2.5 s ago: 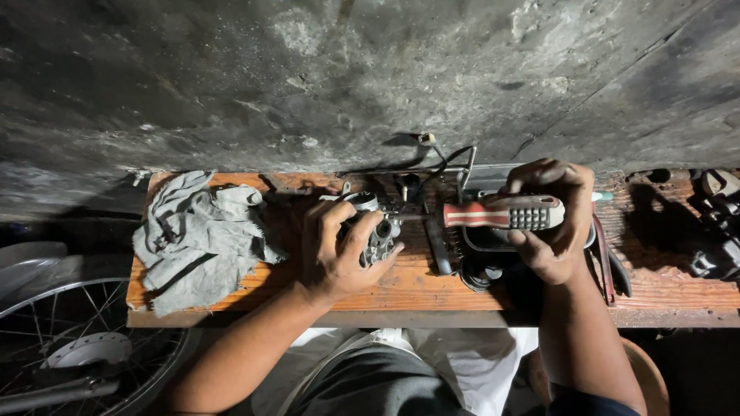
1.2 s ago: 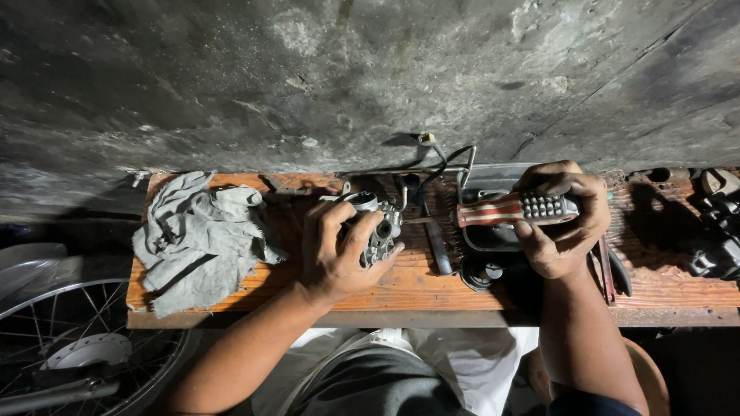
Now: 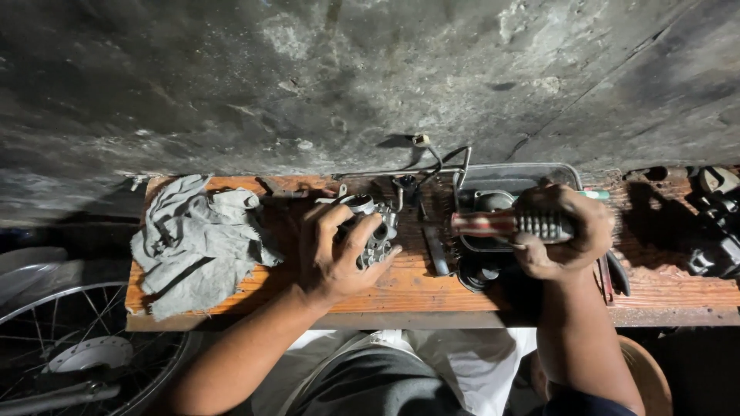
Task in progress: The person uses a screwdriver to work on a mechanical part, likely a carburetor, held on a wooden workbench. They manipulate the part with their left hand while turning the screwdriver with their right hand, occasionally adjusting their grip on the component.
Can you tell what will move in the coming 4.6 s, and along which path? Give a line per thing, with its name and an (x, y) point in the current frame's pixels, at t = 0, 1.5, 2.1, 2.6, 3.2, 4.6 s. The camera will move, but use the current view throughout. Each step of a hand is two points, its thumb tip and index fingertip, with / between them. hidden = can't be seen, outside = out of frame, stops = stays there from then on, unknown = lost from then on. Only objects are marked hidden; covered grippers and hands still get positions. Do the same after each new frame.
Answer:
left hand: (399, 241)/(374, 217) (389, 239)/(377, 232) stops
right hand: (524, 239)/(551, 194) (530, 255)/(544, 204) (526, 258)/(550, 193) (536, 243)/(558, 201) (532, 249)/(556, 202) (532, 253)/(562, 197)

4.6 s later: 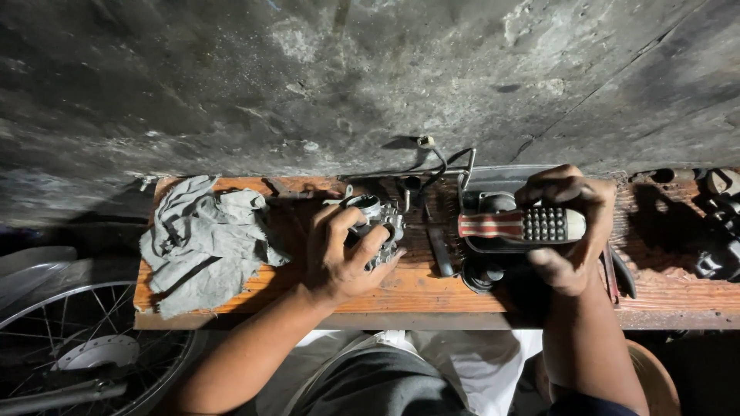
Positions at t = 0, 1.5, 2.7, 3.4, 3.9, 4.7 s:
right hand: (536, 254)/(566, 199) (532, 232)/(561, 182) (543, 231)/(558, 175) (551, 236)/(565, 169) (532, 236)/(554, 186) (535, 223)/(558, 188)

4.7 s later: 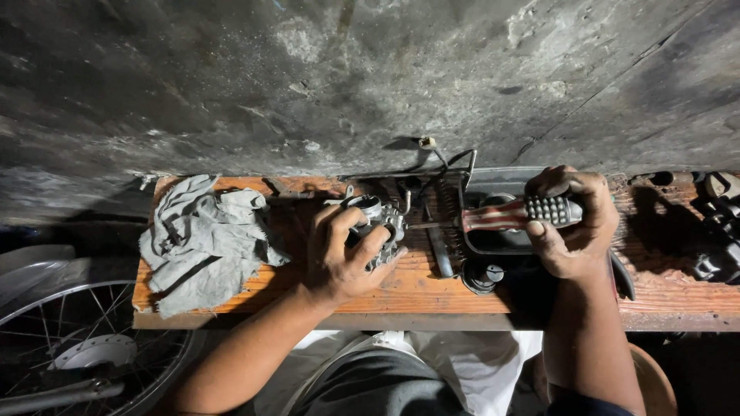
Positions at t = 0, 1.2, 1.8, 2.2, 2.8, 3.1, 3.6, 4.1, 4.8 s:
screwdriver with red, white and black handle: (495, 217) (496, 223) (533, 219) (484, 235) (472, 226) (472, 236) (478, 249) stops
right hand: (536, 224)/(560, 189) (533, 237)/(562, 193) (581, 225)/(622, 192) (522, 246)/(552, 215) (505, 236)/(540, 205) (501, 257)/(533, 220) (504, 271)/(530, 244) (508, 274)/(535, 230) (516, 281)/(537, 236)

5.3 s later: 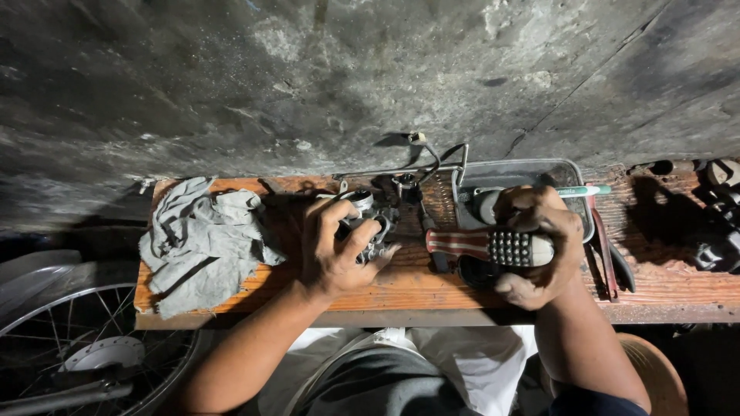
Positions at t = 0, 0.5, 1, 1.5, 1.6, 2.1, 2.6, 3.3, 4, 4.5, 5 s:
right hand: (502, 284)/(524, 231) (507, 273)/(526, 227) (502, 266)/(525, 226) (496, 273)/(514, 230) (499, 278)/(514, 224) (511, 277)/(530, 217) (508, 272)/(523, 219) (498, 262)/(518, 227) (493, 257)/(528, 217) (505, 257)/(534, 219) (499, 252)/(515, 224)

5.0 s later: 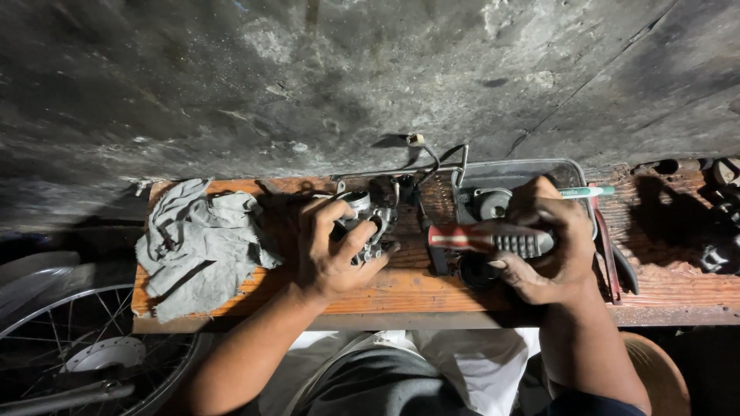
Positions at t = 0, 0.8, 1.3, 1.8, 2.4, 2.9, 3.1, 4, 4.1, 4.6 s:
right hand: (500, 257)/(516, 228) (505, 274)/(532, 219) (506, 256)/(536, 208) (509, 261)/(537, 213) (497, 264)/(525, 221) (513, 282)/(530, 209) (510, 261)/(528, 213) (501, 267)/(536, 228) (502, 268)/(538, 235) (500, 255)/(530, 213)

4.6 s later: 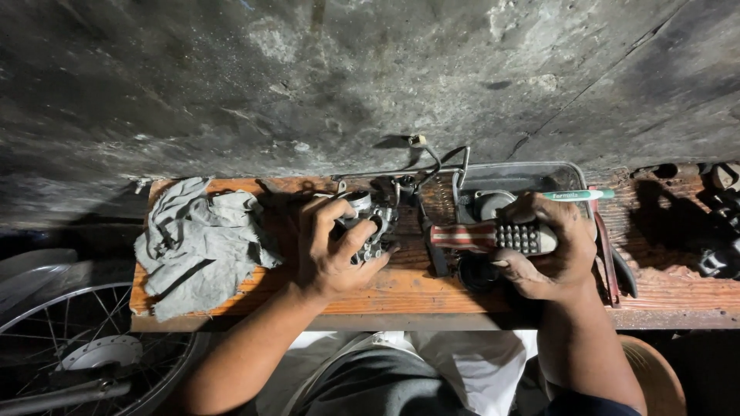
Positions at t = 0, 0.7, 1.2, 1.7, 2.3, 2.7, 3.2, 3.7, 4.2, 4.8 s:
screwdriver with red, white and black handle: (468, 236) (473, 249) (484, 240) (452, 236) (418, 235) (412, 226) hidden hidden hidden hidden
metal carburetor body: (361, 225) (361, 227) (361, 226) (354, 225) (345, 234) (342, 237) stops
left hand: (386, 239)/(370, 230) (386, 238)/(374, 230) (391, 237)/(370, 227) (377, 239)/(357, 226) (360, 244)/(346, 236) (365, 248)/(346, 239) (369, 253)/(354, 246) (367, 253)/(353, 247) (362, 252)/(355, 248) (372, 255)/(356, 244)
right hand: (501, 257)/(531, 215) (493, 269)/(514, 242) (510, 244)/(533, 220) (477, 255)/(489, 232) (428, 273)/(435, 264) (411, 261)/(420, 249) (404, 257)/(416, 243) (383, 239)/(397, 245) (379, 237)/(384, 239) (379, 235)/(383, 237)

